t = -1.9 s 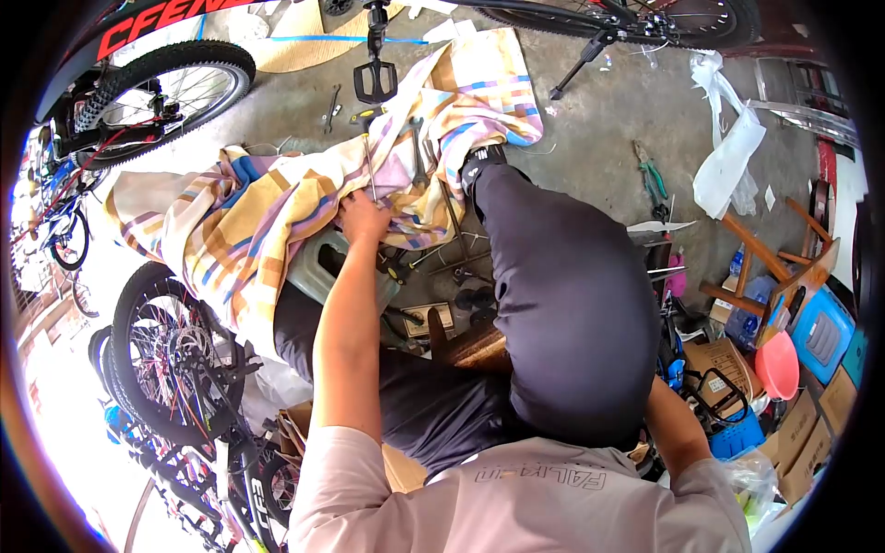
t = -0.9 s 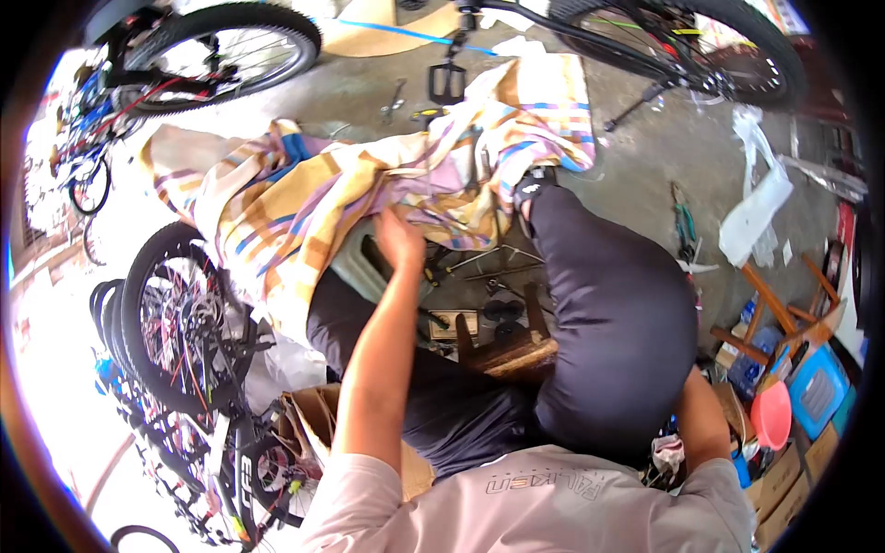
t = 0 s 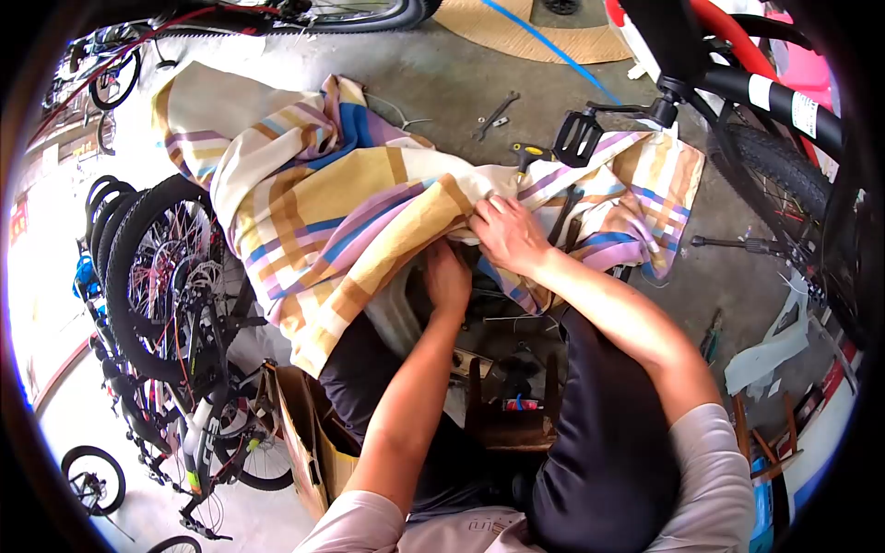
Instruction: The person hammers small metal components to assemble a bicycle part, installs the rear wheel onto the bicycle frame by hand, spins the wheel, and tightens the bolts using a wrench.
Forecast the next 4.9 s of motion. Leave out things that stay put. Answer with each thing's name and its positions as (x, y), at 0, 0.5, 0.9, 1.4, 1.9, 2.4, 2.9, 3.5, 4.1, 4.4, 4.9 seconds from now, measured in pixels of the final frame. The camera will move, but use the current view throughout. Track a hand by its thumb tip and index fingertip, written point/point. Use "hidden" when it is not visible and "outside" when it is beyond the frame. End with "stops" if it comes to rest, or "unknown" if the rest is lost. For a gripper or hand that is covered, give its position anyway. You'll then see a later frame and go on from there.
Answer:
claw hammer with wooden handle: hidden hidden (437, 301) (413, 209) (430, 184) (431, 184) (428, 179) (451, 144) (470, 135) (477, 135) (480, 140)
plaid cloth: (387, 200) (406, 197) (411, 202) (382, 195) stops
small open-end wrench: (495, 116) (495, 116) (495, 116) (495, 116) (495, 116) (498, 114) (481, 146) (488, 151) stops
left hand: (452, 245)/(439, 229) (460, 273)/(424, 254) (417, 315)/(413, 298) (436, 201)/(424, 209) (444, 167)/(443, 181) (438, 152)/(457, 167) (433, 148)/(447, 164) (473, 154)/(468, 170) (486, 140)/(474, 155) (493, 145)/(477, 154) (491, 148)/(477, 156)
right hand: (483, 239)/(479, 224) (488, 230)/(475, 209) (490, 241)/(480, 211) (500, 144)/(495, 136) (505, 130)/(506, 124) (497, 126)/(501, 119) (494, 137)/(494, 134) (498, 121)/(495, 113) stops

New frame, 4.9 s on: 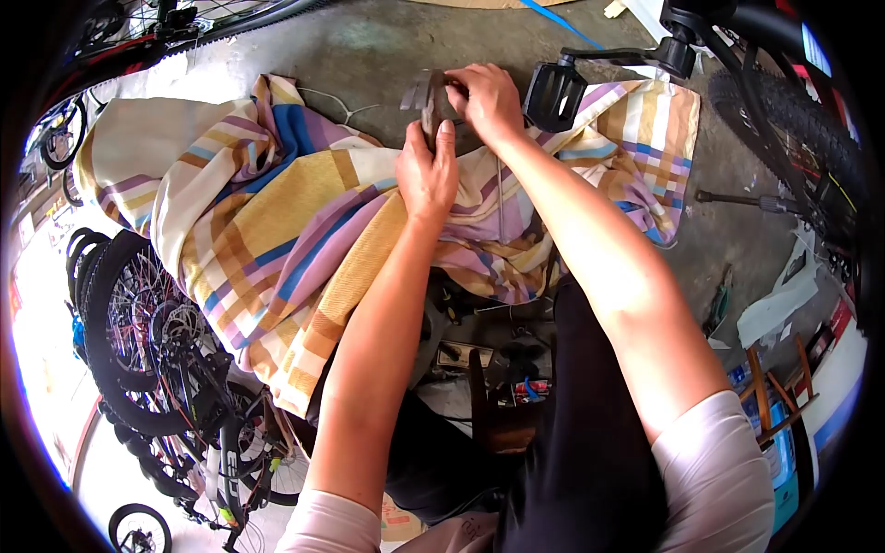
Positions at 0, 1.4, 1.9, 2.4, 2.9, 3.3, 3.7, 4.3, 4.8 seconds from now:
claw hammer with wooden handle: (431, 113) (418, 114) (431, 117) (423, 112) (409, 104) (413, 105) (402, 123) (411, 135) (413, 135)
left hand: (446, 121)/(431, 132) (437, 118)/(420, 123) (442, 124)/(422, 127) (438, 122)/(415, 124) (430, 117)/(401, 116) (433, 121)/(407, 116) (420, 135)/(404, 136) (426, 147)/(405, 146) (426, 147)/(407, 146)

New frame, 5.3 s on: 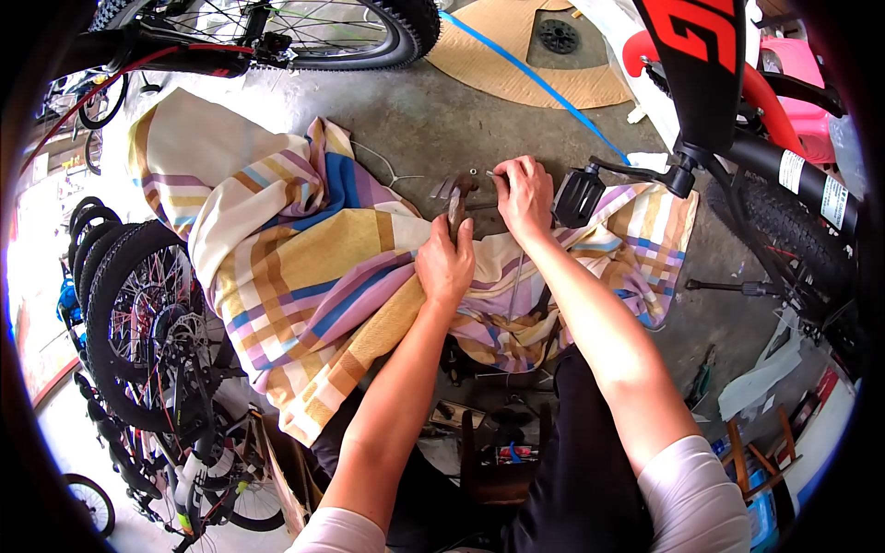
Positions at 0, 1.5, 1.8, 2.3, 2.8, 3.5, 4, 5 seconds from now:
claw hammer with wooden handle: (456, 207) (472, 198) (472, 195) (470, 199) (471, 203) (470, 199) (473, 204) (453, 222)
left hand: (467, 221)/(447, 217) (482, 215)/(461, 206) (483, 213)/(462, 202) (482, 219)/(462, 212) (478, 221)/(459, 216) (481, 219)/(459, 209) (480, 219)/(459, 213) (466, 238)/(448, 232)

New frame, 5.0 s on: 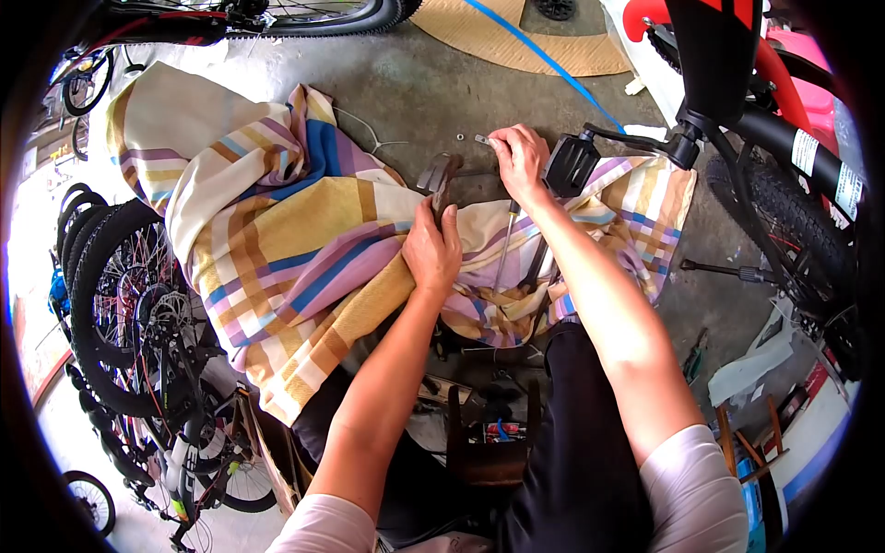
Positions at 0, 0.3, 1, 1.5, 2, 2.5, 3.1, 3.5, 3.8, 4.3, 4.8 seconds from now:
claw hammer with wooden handle: (438, 189) (440, 189) (442, 190) (456, 171) (460, 164) (460, 164) (454, 158) (443, 157) (447, 158) (447, 158) (454, 165)
left hand: (451, 205)/(433, 200) (452, 206)/(435, 201) (453, 207)/(435, 202) (466, 192)/(445, 182) (470, 184)/(449, 174) (468, 184)/(447, 176) (467, 180)/(444, 171) (457, 176)/(438, 169) (459, 176)/(442, 170) (462, 181)/(439, 171) (459, 184)/(441, 177)

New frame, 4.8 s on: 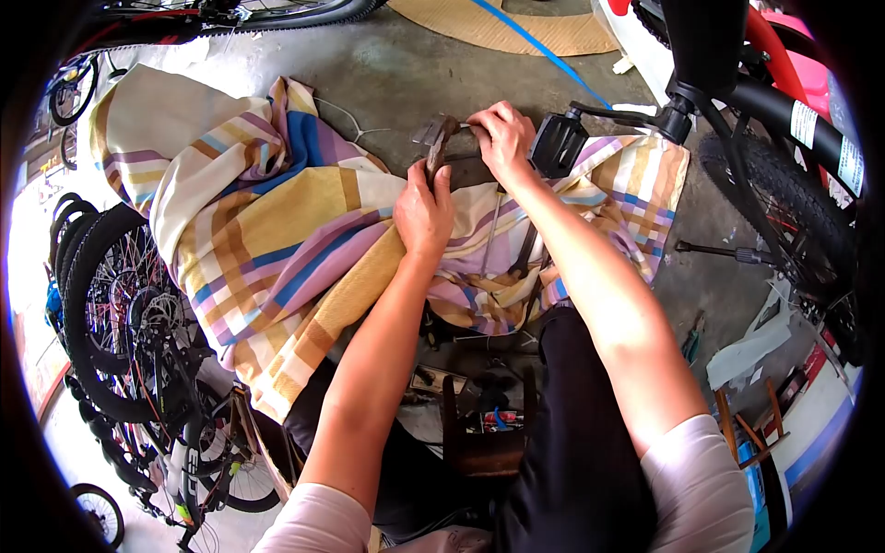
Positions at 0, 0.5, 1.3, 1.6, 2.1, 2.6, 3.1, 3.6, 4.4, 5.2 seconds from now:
claw hammer with wooden handle: (437, 149) (440, 157) (425, 163) (424, 167) (428, 164) (437, 153) (433, 141) (437, 142) (440, 144) (395, 161)
left hand: (443, 168)/(424, 162) (446, 173)/(432, 174) (434, 181)/(424, 183) (433, 182)/(423, 185) (435, 180)/(425, 183) (448, 171)/(430, 169) (446, 163)/(426, 157) (451, 166)/(428, 158) (449, 164)/(430, 154) (387, 170)/(406, 181)

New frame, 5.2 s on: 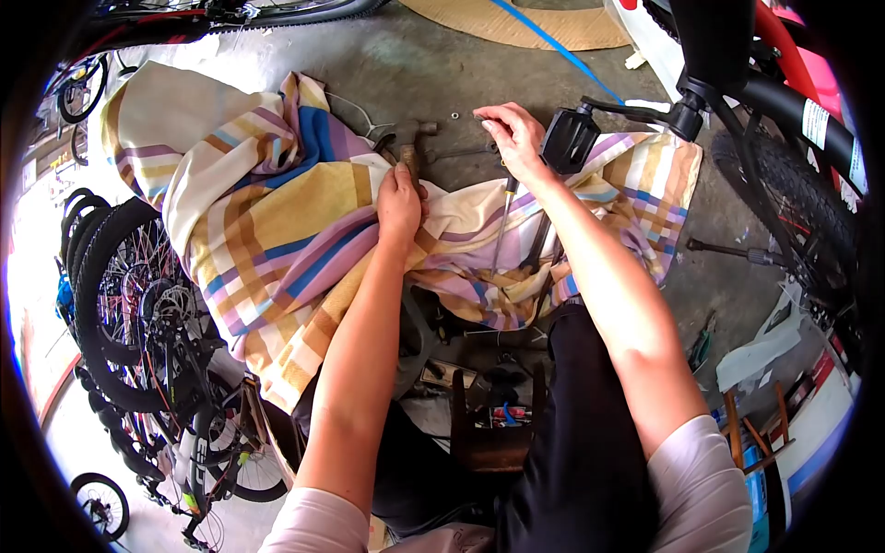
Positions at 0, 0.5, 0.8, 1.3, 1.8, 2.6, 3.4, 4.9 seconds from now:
claw hammer with wooden handle: (407, 155) (417, 153) (449, 141) (455, 144) (457, 147) (458, 139) (452, 145) (407, 150)
left hand: (399, 164)/(417, 175) (427, 170)/(408, 171) (460, 165)/(435, 150) (463, 166)/(442, 151) (462, 169)/(443, 153) (466, 168)/(448, 147) (455, 167)/(435, 151) (443, 129)/(435, 111)
right hand: (487, 119)/(479, 111) (483, 121)/(479, 114) (481, 121)/(478, 114) (481, 122)/(481, 115) (480, 124)/(480, 113) (483, 127)/(485, 116) (480, 127)/(481, 117) (483, 134)/(486, 128)

